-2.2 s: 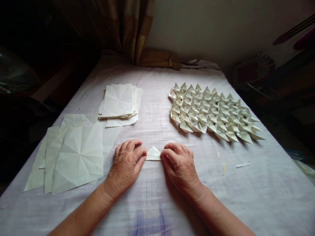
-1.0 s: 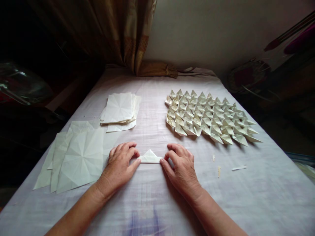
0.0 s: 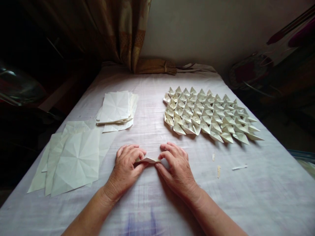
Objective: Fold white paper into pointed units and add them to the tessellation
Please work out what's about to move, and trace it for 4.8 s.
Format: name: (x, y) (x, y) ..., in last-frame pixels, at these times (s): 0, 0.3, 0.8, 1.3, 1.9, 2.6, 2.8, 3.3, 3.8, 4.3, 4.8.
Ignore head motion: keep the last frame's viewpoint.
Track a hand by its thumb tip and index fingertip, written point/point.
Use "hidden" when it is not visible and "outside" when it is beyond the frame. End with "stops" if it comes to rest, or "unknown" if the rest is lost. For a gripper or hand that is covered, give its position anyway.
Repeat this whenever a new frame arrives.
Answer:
small folded white paper: (148, 160) (147, 159) (145, 161) (147, 163) (146, 167) (147, 168) (148, 168) (150, 167) (152, 161) (151, 162) (149, 163)
left hand: (145, 161)/(143, 162) (145, 160)/(146, 161) (147, 163)/(147, 170) (145, 162)/(149, 174) (144, 164)/(142, 178) (147, 162)/(147, 170) (147, 162)/(147, 171) (147, 166)/(149, 169) (141, 155)/(143, 161) (144, 159)/(143, 169) (142, 163)/(142, 169)
right hand: (160, 162)/(159, 160) (160, 161)/(159, 161) (159, 160)/(157, 159) (160, 163)/(155, 161) (157, 164)/(157, 159) (158, 163)/(155, 165) (157, 162)/(157, 166) (159, 165)/(157, 173) (164, 158)/(169, 167) (161, 158)/(166, 168) (160, 160)/(164, 169)

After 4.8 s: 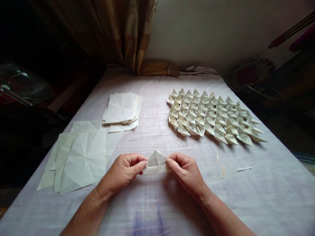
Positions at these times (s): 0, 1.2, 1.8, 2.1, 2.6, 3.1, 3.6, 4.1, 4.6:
small folded white paper: (156, 163) (155, 154) (155, 151) (155, 151) (154, 151) (155, 149) (152, 147) (149, 146) (149, 147)
left hand: (149, 163)/(149, 168) (142, 160)/(146, 159) (146, 155)/(146, 157) (147, 155)/(143, 156) (145, 150)/(137, 150) (149, 152)/(143, 150) (146, 149)/(142, 148) (143, 148)/(140, 148) (143, 151)/(141, 148)
right hand: (167, 160)/(170, 169) (168, 163)/(164, 161) (166, 158)/(163, 158) (165, 158)/(164, 154) (167, 154)/(166, 156) (163, 157)/(165, 155) (162, 151)/(161, 151) (157, 149)/(157, 153) (159, 147)/(156, 151)

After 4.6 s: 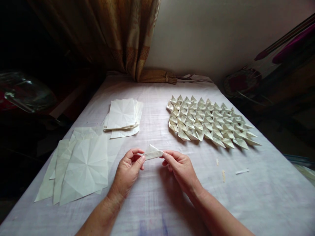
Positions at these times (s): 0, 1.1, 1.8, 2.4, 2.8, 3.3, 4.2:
left hand: (146, 157)/(143, 153) (149, 159)/(147, 159) (148, 157)/(146, 155) (147, 156)/(145, 155) (147, 156)/(145, 158) (147, 156)/(146, 156) (149, 160)/(150, 155)
right hand: (162, 153)/(159, 157) (160, 160)/(160, 174) (160, 157)/(156, 161) (162, 156)/(160, 160) (162, 157)/(160, 160) (161, 162)/(157, 158) (159, 155)/(155, 155)

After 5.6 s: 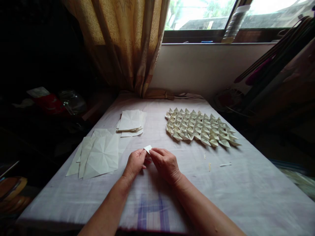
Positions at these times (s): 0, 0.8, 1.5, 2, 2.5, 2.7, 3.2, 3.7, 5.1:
small folded white paper: (148, 149) (147, 150) (153, 155) (153, 156) (153, 152) (154, 148) stops
left hand: (149, 150)/(150, 153) (153, 154)/(152, 154) (155, 159)/(154, 157) (156, 158)/(154, 159) (149, 153)/(150, 149) (148, 155)/(153, 150) (154, 162)/(157, 152) (152, 162)/(158, 151) (155, 162)/(159, 152)
right hand: (152, 154)/(149, 152) (156, 156)/(149, 153) (157, 149)/(155, 153) (156, 149)/(155, 153) (155, 145)/(155, 147) (156, 143)/(156, 145) (163, 146)/(160, 145) (162, 153)/(159, 147) (163, 153)/(160, 147)

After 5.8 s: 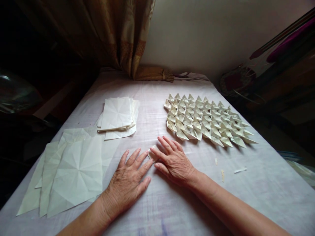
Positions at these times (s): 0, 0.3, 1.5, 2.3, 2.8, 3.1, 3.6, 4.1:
left hand: (151, 177)/(154, 161) (152, 178)/(156, 162) (153, 176)/(157, 162) (153, 176)/(156, 162) (148, 170)/(155, 162) (144, 163)/(149, 154) (144, 160)/(147, 148) (151, 155)/(152, 156)
right hand: (154, 164)/(151, 149) (155, 163)/(151, 148) (157, 169)/(153, 153) (155, 161)/(151, 149) (157, 165)/(153, 157) (152, 163)/(155, 160) (157, 158)/(156, 158) (165, 157)/(159, 161)

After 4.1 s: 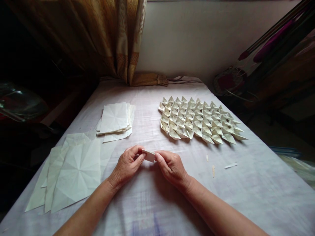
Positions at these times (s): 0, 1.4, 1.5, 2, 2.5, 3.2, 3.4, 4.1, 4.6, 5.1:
left hand: (144, 154)/(146, 155) (146, 166)/(151, 159) (146, 169)/(151, 159) (147, 173)/(151, 159) (147, 171)/(151, 160) (143, 162)/(147, 159) (143, 162)/(147, 160) (141, 159)/(141, 160) (140, 156)/(139, 160) (140, 157)/(139, 159)
right hand: (156, 155)/(151, 159) (156, 156)/(152, 156) (153, 159)/(150, 157) (150, 156)/(146, 149) (157, 156)/(152, 149) (153, 163)/(148, 158) (151, 163)/(148, 160) (152, 154)/(153, 157) stops

